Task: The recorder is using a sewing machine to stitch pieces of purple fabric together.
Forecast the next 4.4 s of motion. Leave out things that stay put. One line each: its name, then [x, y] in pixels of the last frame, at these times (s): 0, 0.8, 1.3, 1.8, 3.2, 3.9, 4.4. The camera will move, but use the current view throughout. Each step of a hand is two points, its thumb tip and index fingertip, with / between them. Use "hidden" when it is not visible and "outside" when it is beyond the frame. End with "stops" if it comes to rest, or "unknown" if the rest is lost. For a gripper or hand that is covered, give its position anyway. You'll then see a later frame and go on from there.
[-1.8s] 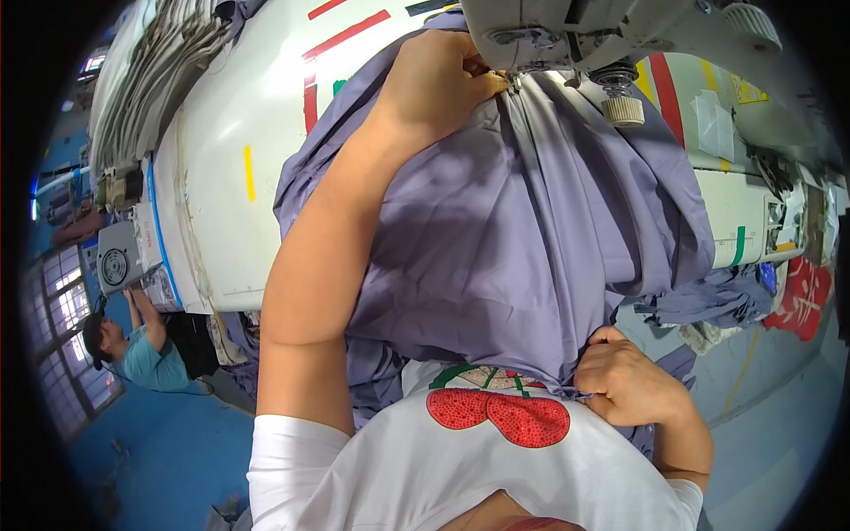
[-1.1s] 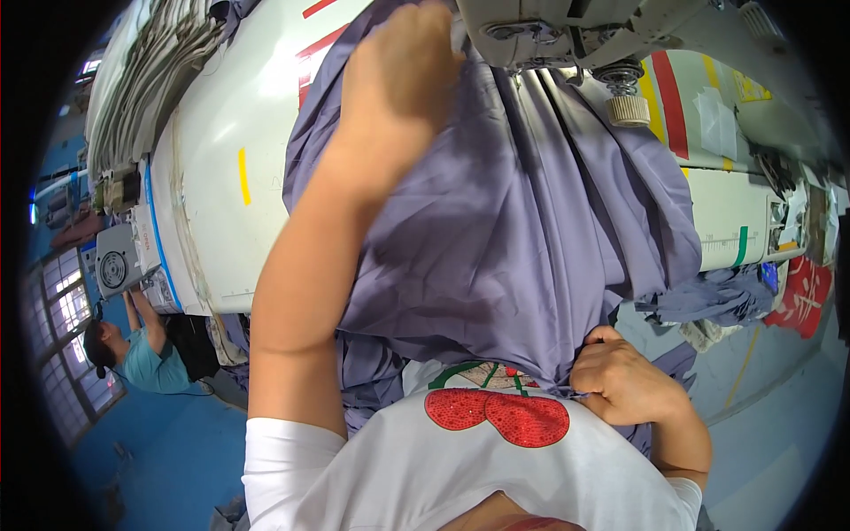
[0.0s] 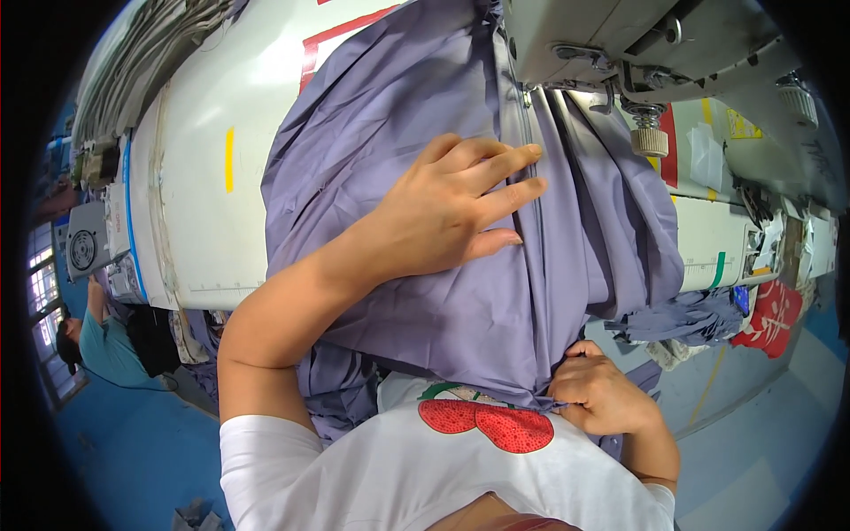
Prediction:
purple zippered fabric cover: [485, 272] [457, 186] [442, 213] [498, 278] [479, 201] [449, 147] [427, 125]
left hand: [494, 238]/[539, 187] [611, 222]/[625, 201] [558, 240]/[588, 224] [500, 237]/[528, 220] [401, 243]/[402, 184] [497, 251]/[533, 225] [502, 237]/[544, 190]
right hand: [566, 406]/[569, 407] [559, 416]/[553, 413] [548, 411]/[541, 409] [553, 412]/[547, 408] [557, 359]/[549, 353] [559, 350]/[554, 342] [570, 298]/[564, 288]

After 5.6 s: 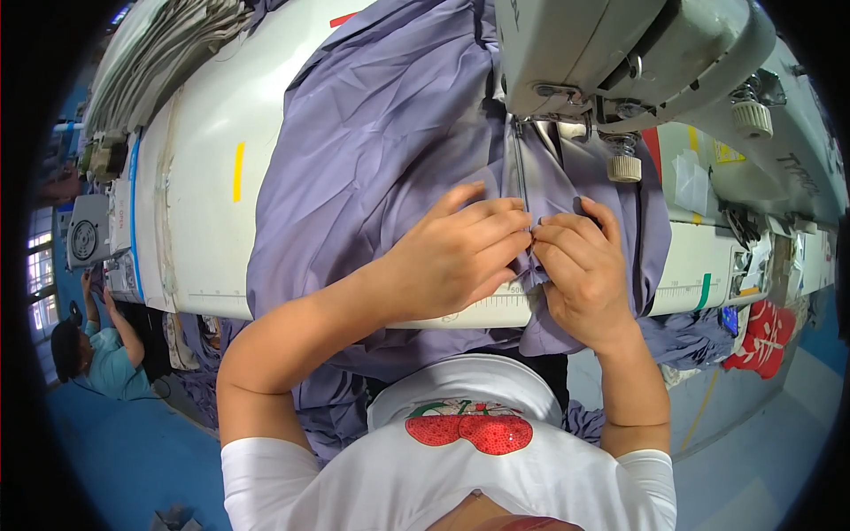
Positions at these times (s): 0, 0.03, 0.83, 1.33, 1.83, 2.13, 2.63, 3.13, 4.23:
purple zippered fabric cover: [412, 159] [412, 160] [396, 134] [394, 131] [389, 119] [383, 110] [378, 91] [377, 84] [359, 81]
left hand: [492, 268]/[525, 230] [493, 277]/[526, 241] [487, 246]/[522, 218] [488, 237]/[518, 221] [488, 219]/[516, 207] [487, 209]/[517, 192] [483, 188]/[510, 170] [481, 182]/[509, 163] [484, 148]/[499, 133]
right hand: [549, 264]/[545, 253] [549, 264]/[544, 252] [549, 240]/[543, 225] [550, 233]/[544, 213] [552, 220]/[538, 199] [560, 203]/[536, 181] [558, 190]/[532, 160] [563, 187]/[535, 161] [568, 185]/[560, 164]

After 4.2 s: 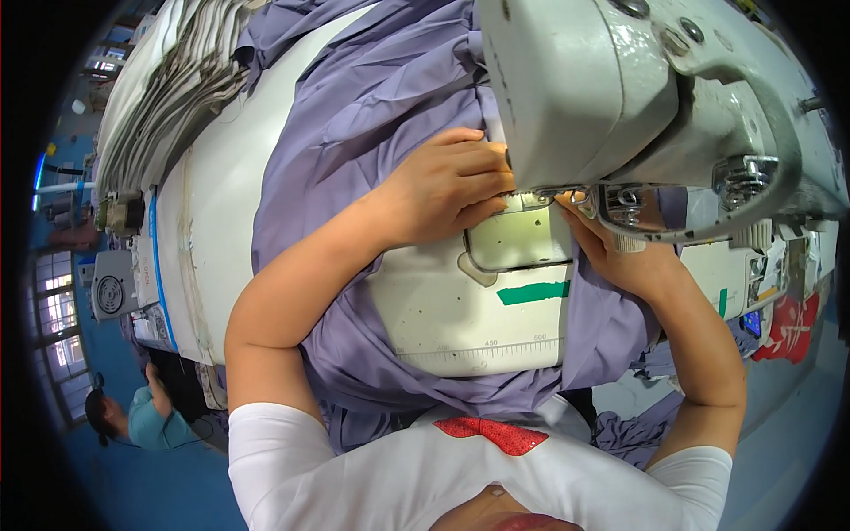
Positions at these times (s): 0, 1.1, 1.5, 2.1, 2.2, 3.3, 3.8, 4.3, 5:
purple zippered fabric cover: [365, 146] [409, 333] [409, 306] [408, 311] [404, 312] [405, 321] [415, 407] [329, 526] [422, 380]
left hand: [495, 202]/[508, 187] [399, 294]/[370, 236] [385, 172]/[385, 171] [374, 152]/[370, 149] [380, 153]/[375, 149] [376, 145]/[364, 135] [469, 432]/[488, 407] [327, 466]/[298, 421] [407, 466]/[412, 454]
right hand: [581, 224]/[570, 204] [489, 366]/[477, 350] [390, 219]/[402, 186] [389, 204]/[386, 196] [395, 211]/[393, 209] [387, 291]/[394, 216] outside/[424, 491] outside [588, 361]/[578, 351]

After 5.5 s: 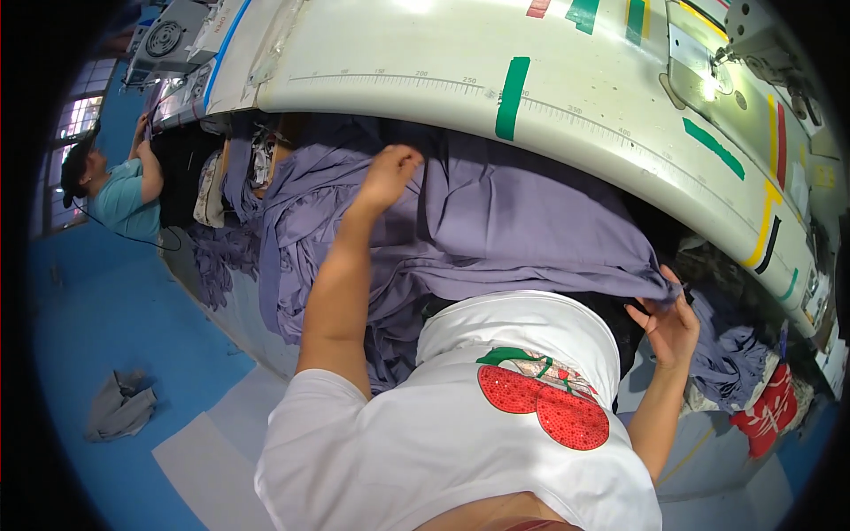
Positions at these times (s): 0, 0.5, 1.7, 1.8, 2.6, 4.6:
purple zippered fabric cover: [505, 226] [502, 228] [479, 231] [477, 230] [479, 231] [742, 408]
left hand: [409, 162]/[406, 148] [413, 187]/[416, 159] [375, 167]/[363, 163] [385, 167]/[375, 171] [388, 163]/[374, 162] unknown
right hand: [676, 296]/[662, 271] [652, 290]/[665, 267] [654, 279]/[654, 268] stops

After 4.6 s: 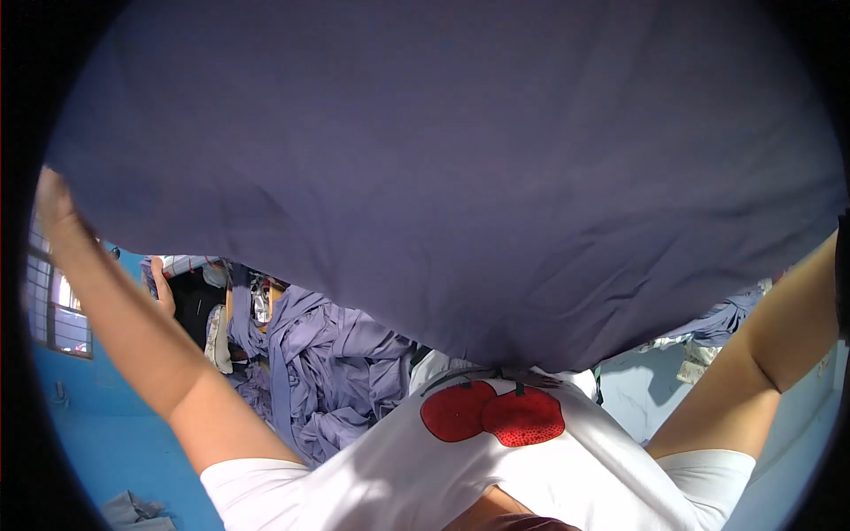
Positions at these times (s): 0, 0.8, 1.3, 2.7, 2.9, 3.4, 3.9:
purple zippered fabric cover: [445, 179] [436, 231] [417, 215] [453, 168] [457, 160] stops
left hand: [88, 125]/[105, 121] [250, 205]/[255, 206] [275, 178]/[270, 175] [508, 131]/[509, 118] stops
right hand: [753, 76]/[750, 47] [544, 145]/[558, 130] [516, 138]/[528, 130] [536, 156]/[537, 137] [527, 144]/[537, 128] [511, 136]/[526, 121] [515, 128]/[521, 118]

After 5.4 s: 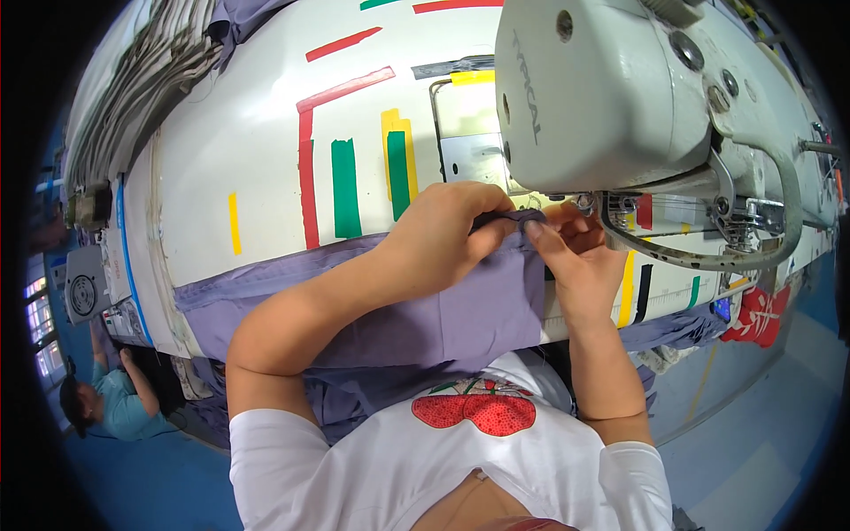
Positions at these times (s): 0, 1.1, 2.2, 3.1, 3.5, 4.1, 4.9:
purple zippered fabric cover: [412, 323] [412, 339] [411, 321] [410, 314] [404, 302] [383, 291] [382, 314]
left hand: [503, 230]/[500, 222] [500, 272]/[512, 208] [497, 254]/[508, 192] [494, 246]/[499, 181] [485, 230]/[494, 168] [271, 299]/[238, 271] [209, 304]/[200, 303]
right hand: [532, 230]/[557, 205] [541, 217]/[537, 191] [548, 205]/[550, 188] [522, 216]/[525, 189] [527, 213]/[533, 186] [516, 348]/[525, 334] [492, 363]/[485, 347]

